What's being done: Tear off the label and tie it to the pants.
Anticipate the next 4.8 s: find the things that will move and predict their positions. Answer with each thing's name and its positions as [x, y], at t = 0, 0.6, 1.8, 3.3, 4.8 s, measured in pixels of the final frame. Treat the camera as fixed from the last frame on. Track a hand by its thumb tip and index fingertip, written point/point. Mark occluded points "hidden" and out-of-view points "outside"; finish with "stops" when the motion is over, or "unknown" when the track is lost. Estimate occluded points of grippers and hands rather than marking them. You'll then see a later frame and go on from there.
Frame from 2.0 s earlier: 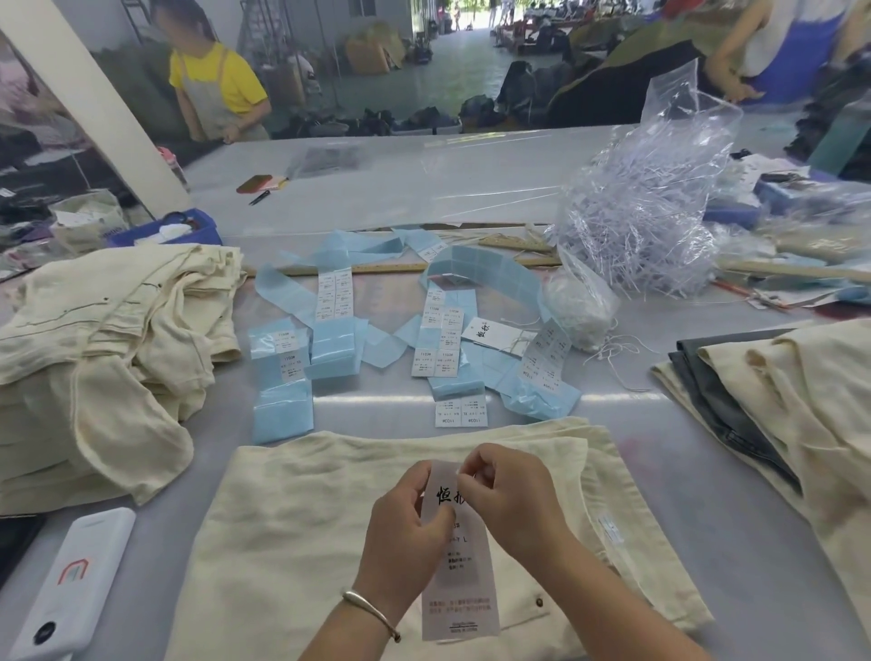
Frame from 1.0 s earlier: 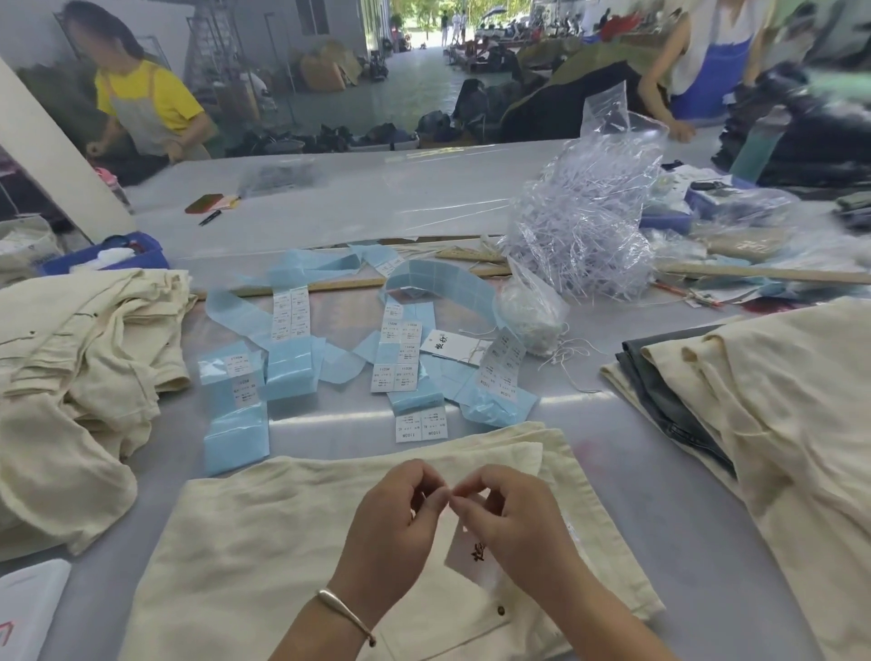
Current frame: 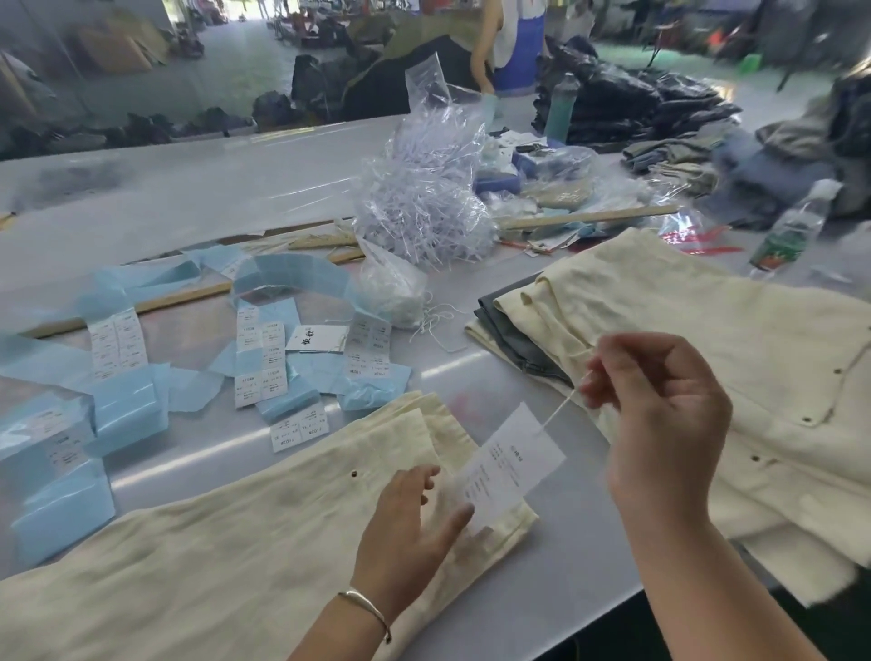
white hang tag with string: [504, 470] [591, 522] [588, 534] [613, 562] [483, 537]
left hand: [479, 514]/[447, 472] [468, 520]/[463, 520] [439, 505]/[444, 508] [497, 494]/[500, 497] [453, 528]/[443, 527]
right hand: [605, 339]/[608, 343] [448, 507]/[452, 504] [459, 513]/[450, 514] [526, 510]/[531, 517] [459, 530]/[459, 503]

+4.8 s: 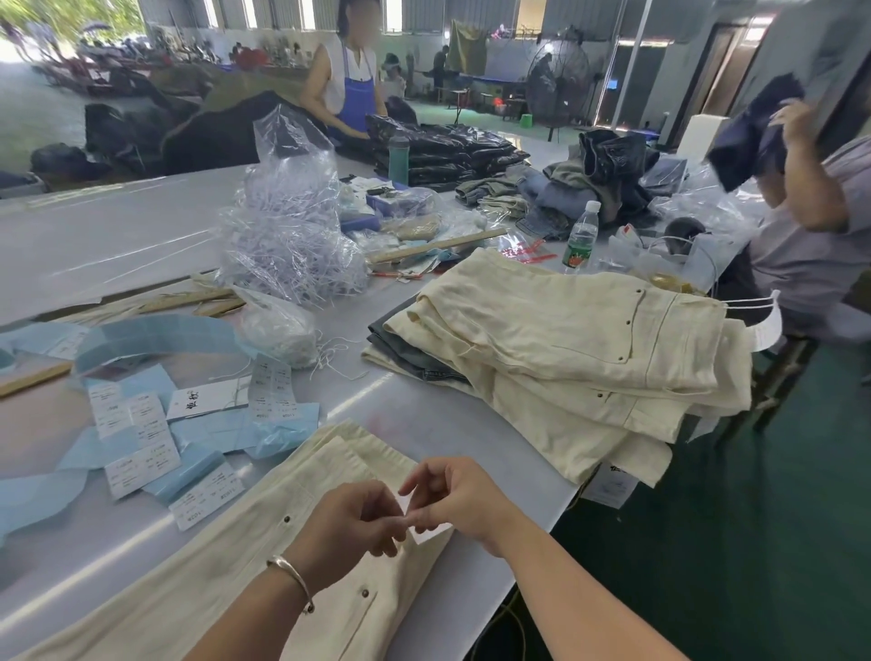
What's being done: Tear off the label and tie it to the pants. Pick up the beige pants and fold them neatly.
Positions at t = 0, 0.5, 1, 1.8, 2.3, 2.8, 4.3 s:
white hang tag with string: [429, 525] [431, 536] [482, 495] [609, 460] [693, 437] hidden hidden
beige pants: [265, 559] [265, 559] outside [254, 654] [544, 335] [577, 308] hidden
left hand: [403, 521]/[394, 524] [397, 548]/[379, 535] outside outside [471, 292]/[449, 209] [546, 315]/[532, 304] outside
right hand: [410, 519]/[404, 494] [402, 541]/[392, 517] [326, 498]/[342, 439] [342, 526]/[357, 490] [650, 289]/[660, 279] [647, 329]/[657, 286] outside

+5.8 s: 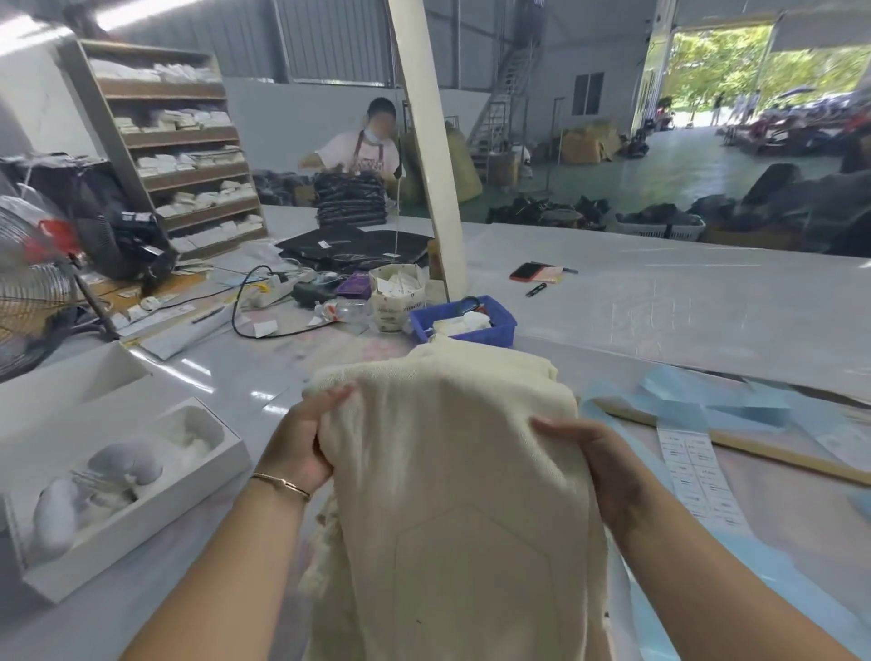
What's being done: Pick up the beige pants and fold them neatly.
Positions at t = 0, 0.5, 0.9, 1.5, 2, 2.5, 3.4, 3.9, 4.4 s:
beige pants: [456, 491] [583, 601] hidden hidden hidden hidden hidden outside outside
left hand: [360, 388]/[372, 379] [400, 371]/[410, 304] unknown
right hand: [527, 433]/[505, 410] [784, 441]/[726, 427] unknown

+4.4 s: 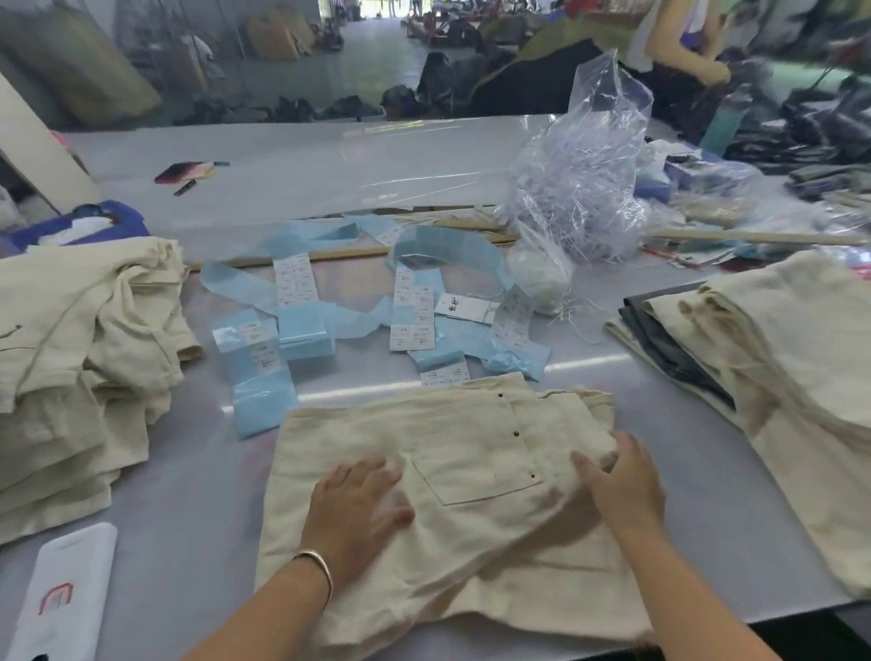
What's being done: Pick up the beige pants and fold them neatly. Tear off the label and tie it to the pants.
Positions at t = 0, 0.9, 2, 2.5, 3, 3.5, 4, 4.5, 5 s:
beige pants: [442, 511] [459, 480] [461, 506] [454, 501] [450, 500] [452, 523] stops
left hand: [409, 505]/[398, 466] [484, 431]/[518, 459] [504, 445]/[522, 433] [501, 422]/[517, 440] [502, 439]/[516, 444] [318, 421]/[330, 416] [247, 356]/[223, 355] [229, 331]/[237, 327] [221, 330]/[237, 332]
right hand: [576, 458]/[609, 439] [546, 486]/[570, 470] [542, 447]/[531, 424] [533, 442]/[520, 442] [544, 465]/[528, 470] [376, 432]/[369, 438] [282, 374]/[281, 377] [246, 335]/[245, 314] [240, 326]/[238, 318]

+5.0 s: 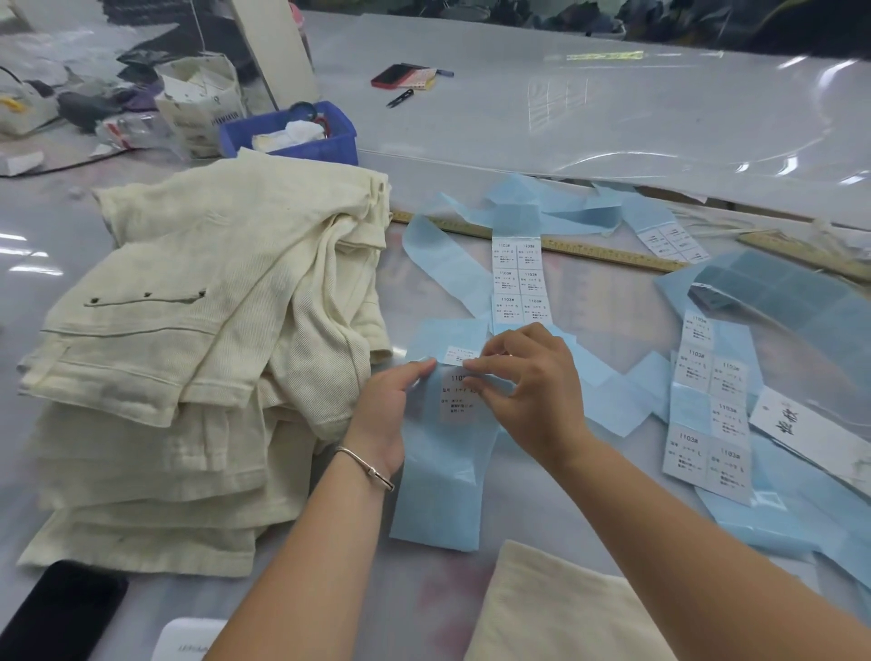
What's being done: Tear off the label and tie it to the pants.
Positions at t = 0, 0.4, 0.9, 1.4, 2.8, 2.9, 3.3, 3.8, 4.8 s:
small white size sticker: [460, 356] [458, 365] [679, 358] [716, 550] [790, 498] [780, 479] [767, 464] [702, 381] [818, 542]
white hang tag: hidden hidden hidden hidden [796, 414] [791, 415] [792, 414] outside outside
left hand: [436, 364]/[451, 366] [441, 369]/[463, 370] [491, 404]/[481, 382] [792, 647]/outside outside/[859, 532] outside/[855, 514] [870, 530]/[831, 501] [855, 496]/[809, 411] outside
right hand: [467, 374]/[469, 361] [456, 360]/[456, 367] [666, 312]/[665, 330] outside [777, 422]/[790, 415] [765, 419]/[788, 418] [777, 417]/[787, 421] outside outside

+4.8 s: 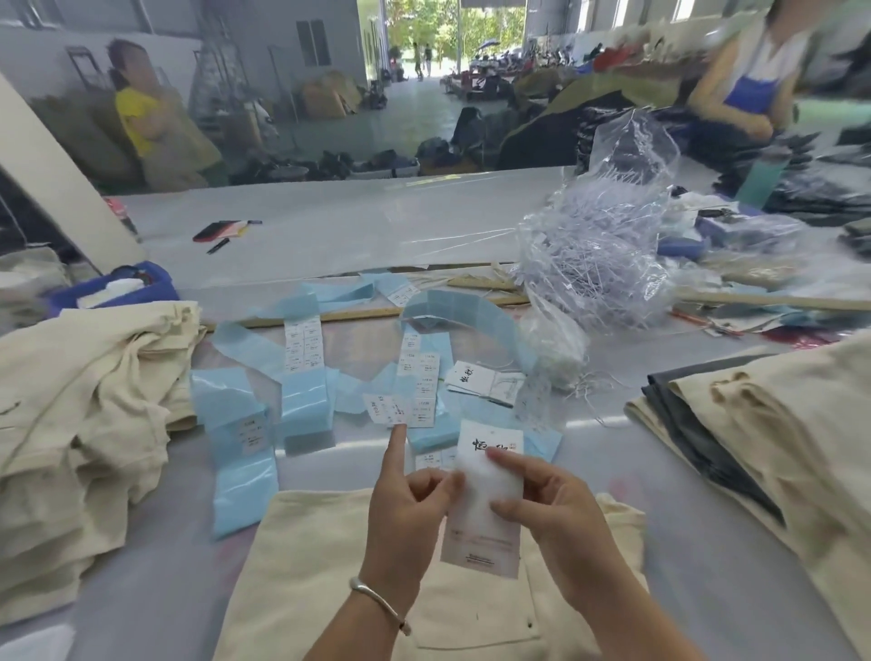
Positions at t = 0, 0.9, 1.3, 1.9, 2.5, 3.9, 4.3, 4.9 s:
small white size sticker: [388, 410] [430, 402] [491, 444] [510, 475] [505, 474] [547, 530] [514, 515] [477, 477]
white hang tag: [485, 497] [520, 521] [528, 523] [517, 492] [512, 484] [542, 546] [511, 524] [475, 476]
thin white tag string: hidden hidden hidden hidden hidden hidden [612, 403] [602, 385]
left hand: [460, 471]/[399, 413] [526, 499]/[447, 404] [487, 466]/[488, 479] [509, 497]/[505, 509] [524, 504]/[495, 495] [560, 564]/[555, 548] [524, 484]/[518, 507] [482, 453]/[483, 462]
right hand: [492, 508]/[488, 454] [502, 528]/[502, 419] [524, 523]/[516, 454] [518, 549]/[524, 433] [505, 540]/[522, 430] [521, 461]/[524, 450] [537, 447]/[535, 440] [595, 404]/[591, 407]

